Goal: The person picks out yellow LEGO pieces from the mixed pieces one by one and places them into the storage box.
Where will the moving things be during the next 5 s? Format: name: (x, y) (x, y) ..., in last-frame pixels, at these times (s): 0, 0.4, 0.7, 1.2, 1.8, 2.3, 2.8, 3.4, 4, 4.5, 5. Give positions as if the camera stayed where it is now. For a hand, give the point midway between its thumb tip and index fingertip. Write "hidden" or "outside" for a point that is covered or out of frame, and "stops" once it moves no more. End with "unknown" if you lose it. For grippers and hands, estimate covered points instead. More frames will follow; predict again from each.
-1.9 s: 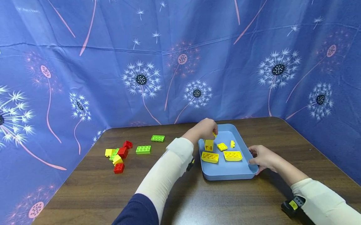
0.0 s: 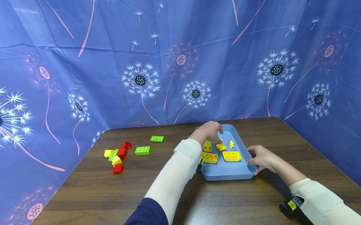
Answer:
left hand: (227, 140) (218, 142) (213, 143) (207, 146) (195, 148) (185, 150) (174, 150) (155, 151) (136, 151) (124, 157) (121, 161)

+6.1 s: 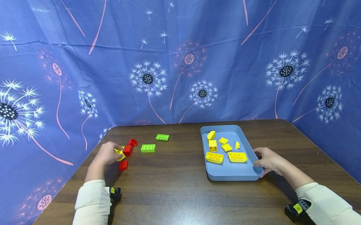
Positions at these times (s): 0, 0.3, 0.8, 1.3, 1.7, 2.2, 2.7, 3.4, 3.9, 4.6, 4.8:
yellow sloped LEGO brick: (121, 155) (122, 152) (134, 146) (145, 145) (156, 145) (173, 144) (191, 141) (211, 137) (223, 134) (231, 137) (233, 138)
left hand: (123, 155) (124, 151) (137, 146) (151, 146) (161, 146) (178, 146) (197, 142) (218, 140) (230, 137) (237, 139) (238, 140)

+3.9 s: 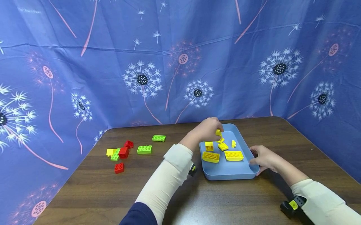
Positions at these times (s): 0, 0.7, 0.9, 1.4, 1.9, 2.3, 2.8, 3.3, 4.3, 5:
yellow sloped LEGO brick: (219, 133) (227, 136) (229, 137) (232, 140) stops
left hand: (226, 136) (233, 138) (234, 139) (232, 137) (235, 138) (235, 139) (224, 142) (207, 146) (188, 150) (167, 149)

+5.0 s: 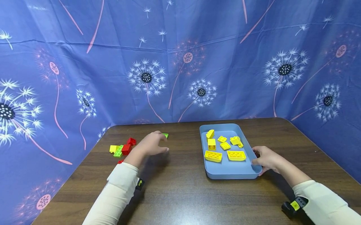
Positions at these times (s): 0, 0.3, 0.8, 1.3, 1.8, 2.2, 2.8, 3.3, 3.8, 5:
yellow curved LEGO piece: (113, 149) (113, 149) (113, 149) (113, 149) (113, 149) (114, 149) (115, 148) (114, 149) (113, 144) (137, 133)
left hand: (170, 147) (158, 146) (144, 142) (133, 141) (123, 145) (119, 148) (117, 150) (115, 149) (114, 146) (140, 135)

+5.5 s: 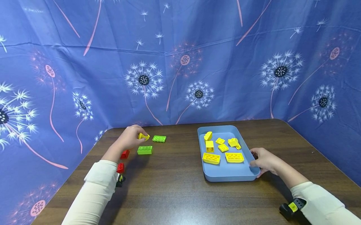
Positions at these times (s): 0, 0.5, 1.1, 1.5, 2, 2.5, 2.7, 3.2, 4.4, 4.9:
yellow curved LEGO piece: (144, 137) (152, 139) (163, 140) (172, 140) (183, 139) (191, 138) (195, 137) (204, 133) (225, 132) (226, 142)
left hand: (148, 138) (157, 142) (167, 142) (176, 142) (187, 141) (196, 140) (200, 140) (210, 136) (232, 136) (230, 134)

